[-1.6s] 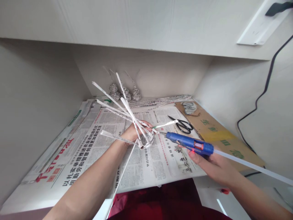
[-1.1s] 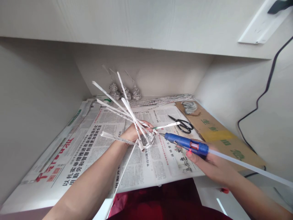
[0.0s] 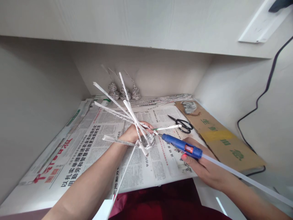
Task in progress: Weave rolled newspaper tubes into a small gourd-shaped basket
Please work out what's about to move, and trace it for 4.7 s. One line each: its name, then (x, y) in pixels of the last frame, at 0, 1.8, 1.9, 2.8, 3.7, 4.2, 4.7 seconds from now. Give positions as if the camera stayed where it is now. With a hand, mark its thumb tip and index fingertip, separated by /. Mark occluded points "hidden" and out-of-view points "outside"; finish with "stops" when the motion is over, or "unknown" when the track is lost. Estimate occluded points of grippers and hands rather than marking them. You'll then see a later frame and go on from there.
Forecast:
woven newspaper basket with spokes: (145, 139) (121, 118) (118, 117) (121, 116) (121, 118) (124, 119) (126, 119)
blue hot glue gun: (183, 146) hidden (214, 125) stops
long rolled newspaper tube: hidden hidden hidden (164, 104) (188, 96) (189, 94) (188, 96)
left hand: (155, 132)/(152, 130) (123, 109)/(121, 107) (119, 106)/(117, 106) (121, 107)/(119, 106) (124, 107)/(124, 107) (127, 109)/(124, 107) (130, 110)/(128, 108)

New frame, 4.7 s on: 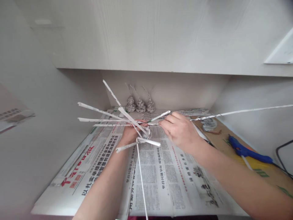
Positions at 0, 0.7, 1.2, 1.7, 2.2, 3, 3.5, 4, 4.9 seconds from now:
woven newspaper basket with spokes: (143, 133) (145, 133) (146, 133) (149, 134) (151, 138) (156, 144) (153, 144) (152, 144) (157, 149)
long rolled newspaper tube: (211, 117) (204, 124) (194, 119) (190, 128) (190, 128) (191, 123) (187, 119) (190, 121) (193, 127)
left hand: (148, 125)/(146, 122) (150, 126)/(148, 124) (150, 125)/(147, 123) (151, 127)/(148, 126) (151, 130)/(150, 128) (155, 136)/(154, 135) (151, 133)/(150, 132) (151, 136)/(150, 135) (155, 140)/(157, 139)
right hand: (164, 125)/(162, 127) (159, 125)/(158, 127) (153, 126)/(153, 122) (154, 128)/(153, 126) (155, 129)/(154, 131) (160, 138)/(158, 136) (164, 133)/(171, 122) (174, 126)/(177, 122) (156, 143)/(157, 140)

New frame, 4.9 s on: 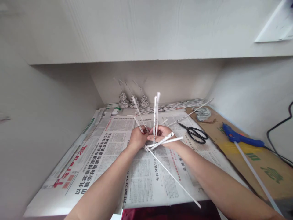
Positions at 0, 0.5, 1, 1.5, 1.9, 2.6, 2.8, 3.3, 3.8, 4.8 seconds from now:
long rolled newspaper tube: (185, 117) (184, 116) (184, 111) (182, 114) (181, 114) (182, 114) (183, 114) (184, 114) (184, 115) (186, 115)
right hand: (149, 137)/(151, 134) (157, 128)/(157, 127) (159, 125)/(161, 125) (158, 127)/(160, 125) (160, 127)/(160, 120) (160, 130)/(156, 130) (160, 132)/(157, 132) (161, 133)/(157, 132) (159, 134)/(156, 132) (161, 133)/(156, 129)

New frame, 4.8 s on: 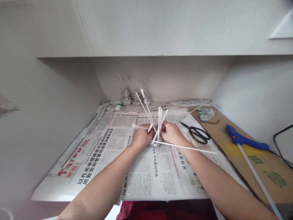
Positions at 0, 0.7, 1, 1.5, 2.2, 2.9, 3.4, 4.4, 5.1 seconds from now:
long rolled newspaper tube: (188, 114) (190, 122) (190, 124) (189, 123) (188, 123) (185, 117) (183, 115) (175, 110) (183, 108)
left hand: (153, 131)/(156, 131) (154, 132)/(154, 127) (151, 128)/(152, 125) (150, 136)/(153, 134) (153, 134)/(155, 133) (151, 133)/(153, 131) (150, 134)/(154, 131) (151, 135)/(154, 133) (153, 133)/(157, 131)
right hand: (162, 131)/(158, 127) (161, 132)/(156, 131) (161, 132)/(157, 131) (159, 134)/(155, 133) (160, 134)/(155, 135) (159, 132)/(159, 133) (158, 131)/(159, 130) (160, 136)/(156, 135) (162, 122)/(159, 123)

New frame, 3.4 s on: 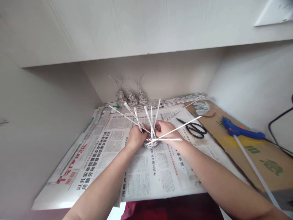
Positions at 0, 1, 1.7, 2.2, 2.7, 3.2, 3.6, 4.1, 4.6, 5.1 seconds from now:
long rolled newspaper tube: (178, 112) (169, 107) (177, 105) (199, 103) (200, 121) (203, 129) stops
right hand: (154, 130)/(155, 129) (156, 134)/(153, 134) (158, 121)/(156, 122) (157, 125)/(161, 128) (158, 129)/(156, 130) (158, 133)/(155, 131) (160, 134)/(155, 133) (157, 132)/(155, 132) stops

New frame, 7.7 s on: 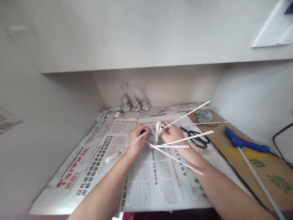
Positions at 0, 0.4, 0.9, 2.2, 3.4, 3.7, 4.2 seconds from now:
woven newspaper basket with spokes: (155, 140) (156, 141) (154, 141) (152, 144) (151, 146) stops
left hand: (150, 131)/(150, 132) (152, 133)/(151, 134) (151, 132)/(151, 130) (149, 136)/(154, 134) (152, 138)/(153, 137) stops
right hand: (159, 128)/(161, 124) (159, 130)/(159, 130) (156, 130)/(158, 129) (156, 137)/(153, 132) (156, 135)/(155, 134) (156, 134)/(154, 134) (154, 135)/(150, 134)

